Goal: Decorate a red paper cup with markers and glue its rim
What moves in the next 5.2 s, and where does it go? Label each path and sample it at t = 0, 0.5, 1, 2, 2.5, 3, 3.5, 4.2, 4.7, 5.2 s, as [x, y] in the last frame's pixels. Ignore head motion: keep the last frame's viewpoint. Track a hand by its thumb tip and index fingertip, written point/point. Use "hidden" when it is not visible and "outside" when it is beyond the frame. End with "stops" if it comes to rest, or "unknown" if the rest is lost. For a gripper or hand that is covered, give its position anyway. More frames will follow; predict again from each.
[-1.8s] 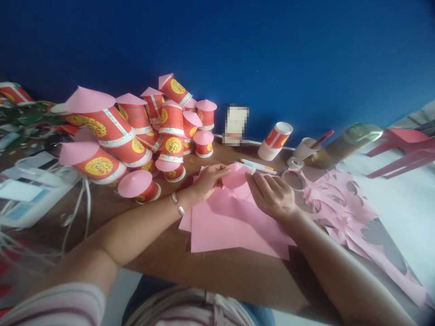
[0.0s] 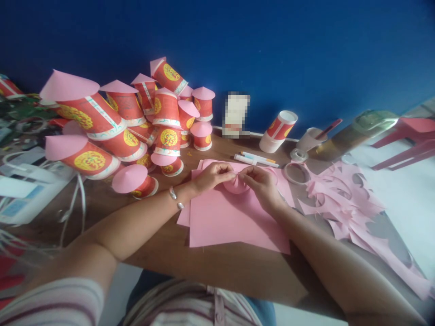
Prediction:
left hand: [240, 173]/[233, 182] [242, 177]/[225, 180] [240, 183]/[241, 176] [242, 182]/[227, 181] [241, 178]/[226, 182] [241, 182]/[227, 181] [241, 180]/[227, 181] [235, 168]/[232, 174] [239, 172]/[230, 177] [237, 168]/[233, 173]
right hand: [237, 174]/[241, 179] [242, 171]/[244, 165] [244, 170]/[244, 164] [243, 171]/[243, 166] [243, 171]/[243, 166] [243, 172]/[243, 166] [242, 174]/[240, 168] [245, 169]/[246, 163] [234, 180]/[235, 183] [237, 177]/[238, 185]

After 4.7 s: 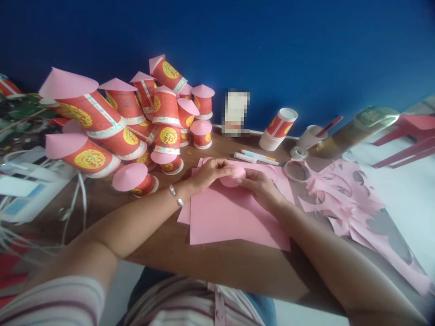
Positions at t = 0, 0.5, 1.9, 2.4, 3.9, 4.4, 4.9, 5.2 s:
left hand: [239, 170]/[230, 175] [237, 166]/[233, 172] [234, 167]/[230, 171] [231, 162]/[228, 167] [236, 167]/[233, 174] [232, 163]/[231, 167] stops
right hand: [234, 178]/[235, 181] [237, 175]/[238, 183] [236, 175]/[234, 181] [244, 166]/[242, 177] [234, 173]/[236, 181] unknown

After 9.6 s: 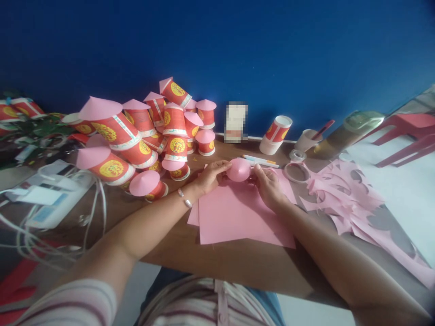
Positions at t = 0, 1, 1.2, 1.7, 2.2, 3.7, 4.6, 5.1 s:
pink paper cone: [239, 169] [205, 160] [202, 163] stops
red paper cup: [278, 130] [278, 130] [278, 130] [278, 130] [278, 130] [242, 164] [235, 182] [231, 186]
left hand: [233, 163]/[231, 168] [206, 166]/[204, 169] [204, 171]/[203, 170] [218, 194]/[218, 188] [240, 215]/[240, 185] [238, 190]/[231, 159] [240, 198]/[242, 169] [230, 168]/[236, 168]
right hand: [255, 164]/[243, 177] [241, 175]/[237, 177] [240, 177]/[237, 179] [235, 182]/[232, 185] [273, 144]/[274, 133] [246, 156]/[244, 145] [244, 181]/[243, 183] [254, 173]/[250, 176]

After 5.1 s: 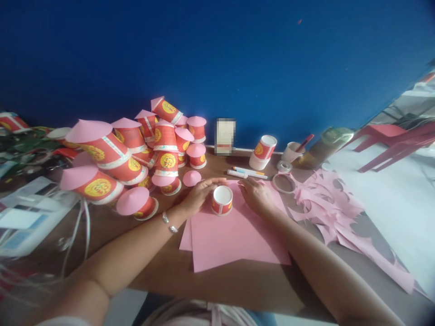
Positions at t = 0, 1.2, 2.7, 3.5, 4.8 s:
red paper cup: [222, 200] [222, 200] [222, 200] [219, 197] [210, 179]
white marker with orange end: [249, 172] [235, 171] [270, 162] [232, 184] [250, 193]
orange marker cap: hidden hidden [217, 180] hidden [233, 190]
left hand: [220, 183]/[227, 181] [224, 186]/[223, 179] [221, 183]/[221, 182] [211, 177]/[224, 174] [210, 175]/[220, 180]
right hand: [244, 185]/[242, 188] [233, 173]/[235, 178] [265, 158]/[259, 164] [219, 208]/[222, 182] [238, 188]/[231, 186]

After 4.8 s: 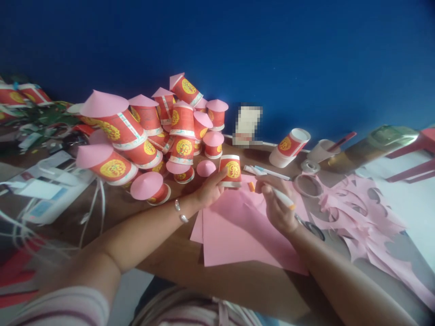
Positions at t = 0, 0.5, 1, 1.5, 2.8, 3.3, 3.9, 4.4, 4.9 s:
red paper cup: [230, 172] [231, 174] [231, 176] [229, 177] [230, 179] [239, 198] [240, 205] [234, 186] [228, 181]
white marker with orange end: [279, 195] [257, 203] [263, 195] [268, 218] [267, 216] [276, 182] [275, 179] [281, 180] [264, 216]
left hand: [229, 168]/[238, 174] [231, 170]/[236, 178] [231, 170]/[240, 173] [229, 172]/[239, 172] [231, 176]/[238, 175] [244, 211]/[253, 188] [240, 181]/[251, 185] [237, 181]/[242, 180] [230, 170]/[233, 176]
right hand: [263, 187]/[253, 182] [245, 199]/[238, 190] [252, 194]/[244, 184] [245, 204]/[245, 205] [246, 199]/[245, 201] [261, 176]/[259, 170] [262, 171]/[262, 175] [264, 174]/[264, 176] [242, 205]/[242, 207]

